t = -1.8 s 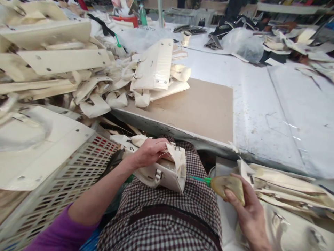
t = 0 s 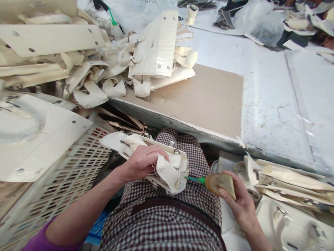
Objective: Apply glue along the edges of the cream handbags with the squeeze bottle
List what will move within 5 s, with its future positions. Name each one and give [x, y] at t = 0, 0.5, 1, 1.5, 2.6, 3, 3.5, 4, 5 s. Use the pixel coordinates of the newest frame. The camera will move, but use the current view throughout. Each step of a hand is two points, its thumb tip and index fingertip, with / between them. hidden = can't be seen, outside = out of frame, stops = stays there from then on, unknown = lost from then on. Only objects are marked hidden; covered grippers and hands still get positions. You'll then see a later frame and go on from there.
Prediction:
glue squeeze bottle with green nozzle: [220, 185] [221, 188] [220, 192] [223, 205] [219, 199] [222, 202] [224, 207] [230, 208] [242, 211]
cream handbag: [150, 162] [148, 162] [147, 165] [146, 170] [148, 169] [149, 169] [150, 170] [151, 168] [147, 169]
left hand: [165, 164]/[165, 167] [164, 165]/[164, 171] [162, 175]/[162, 177] [161, 188]/[161, 185] [163, 188]/[164, 186] [164, 187]/[163, 184] [165, 188]/[165, 185] [165, 185]/[165, 183] [160, 161]/[157, 166]
right hand: [220, 189]/[224, 175] [219, 191]/[223, 177] [220, 194]/[223, 182] [223, 203]/[221, 192] [219, 197]/[222, 190] [223, 198]/[225, 193] [224, 202]/[220, 195] unknown

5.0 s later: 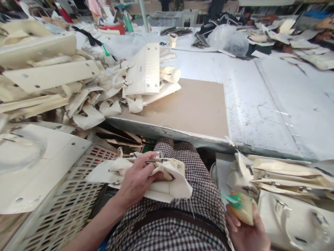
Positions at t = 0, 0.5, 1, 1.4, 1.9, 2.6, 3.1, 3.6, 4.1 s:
glue squeeze bottle with green nozzle: [242, 208] [243, 194] [244, 188] [238, 172] [222, 144] [246, 161] [241, 187] [231, 175] [231, 177]
cream handbag: [145, 178] [139, 176] [173, 204] [177, 194] [166, 167] [167, 168] [165, 179] stops
left hand: [157, 169]/[155, 174] [133, 140]/[140, 141] [136, 174]/[137, 169] [168, 179]/[161, 158] [195, 179]/[199, 182] [170, 150]/[173, 147] [182, 152]/[183, 154] stops
right hand: [253, 206]/[238, 199] [259, 187]/[228, 178] [257, 195]/[221, 165] [249, 173]/[222, 160] [239, 140]/[214, 152] [263, 163]/[244, 158] [242, 185]/[241, 176] [229, 176]/[234, 167] [228, 179]/[231, 167]

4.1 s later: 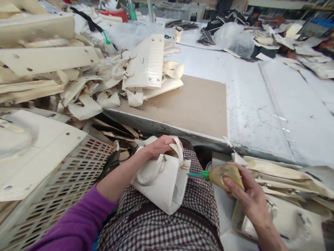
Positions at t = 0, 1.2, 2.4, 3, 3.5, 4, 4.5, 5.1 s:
glue squeeze bottle with green nozzle: [226, 177] [225, 194] [227, 181] [224, 198] [251, 194] [226, 186] [208, 180] [202, 177]
cream handbag: [161, 177] [162, 177] [162, 177] [162, 177] [160, 174] [137, 172] [130, 184] [129, 181]
left hand: [179, 150]/[181, 153] [180, 150]/[182, 153] [180, 151]/[183, 153] [181, 151]/[183, 153] [169, 142]/[171, 144] [153, 182]/[157, 178] [145, 179]/[146, 182] [146, 179]/[147, 179]
right hand: [224, 179]/[227, 167] [225, 199]/[224, 182] [227, 184]/[231, 173] [225, 197]/[224, 184] [262, 192]/[242, 181] unknown

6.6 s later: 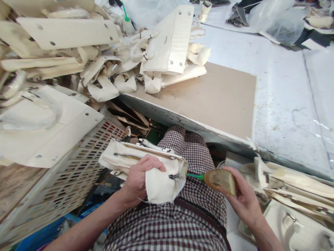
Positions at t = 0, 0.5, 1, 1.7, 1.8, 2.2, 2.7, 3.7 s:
glue squeeze bottle with green nozzle: [220, 181] [218, 179] [221, 188] [221, 203] [221, 204] [224, 200] [227, 206] [221, 195]
cream handbag: [145, 169] [145, 170] [144, 175] [144, 178] [144, 178] [145, 176] [146, 174] [146, 174]
left hand: [163, 169]/[164, 173] [163, 170]/[164, 174] [162, 176]/[162, 179] [161, 179]/[161, 181] [161, 179]/[161, 181] [162, 179]/[162, 180] [163, 178]/[161, 177] [161, 175]/[162, 176]
right hand: [220, 185]/[223, 171] [218, 180]/[220, 169] [220, 193]/[223, 179] [223, 200]/[221, 189] [224, 202]/[220, 191] [225, 196]/[224, 188] [228, 202]/[225, 192] [222, 192]/[225, 185]

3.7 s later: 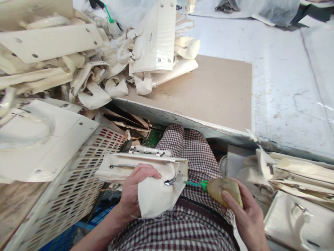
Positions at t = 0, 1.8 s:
glue squeeze bottle with green nozzle: [224, 192] outside
right hand: [224, 189]/[227, 181] outside

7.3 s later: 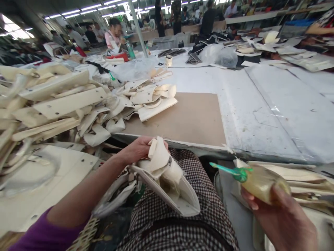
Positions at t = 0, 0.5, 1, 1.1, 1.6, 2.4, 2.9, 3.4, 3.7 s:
glue squeeze bottle with green nozzle: [264, 184] [239, 187] [221, 180] [220, 178] [217, 177] [218, 187] [222, 195] [226, 186] [220, 189]
cream handbag: [159, 180] [164, 175] [167, 179] stops
left hand: [166, 152]/[165, 154] [176, 151]/[176, 151] [179, 155]/[178, 156] stops
right hand: [273, 181]/[257, 170] [240, 190]/[241, 174] [218, 181]/[222, 169] [216, 179]/[222, 167] [215, 181]/[217, 166] [217, 192]/[217, 175] [222, 201]/[221, 182] [223, 186]/[225, 173] [218, 193]/[219, 177]

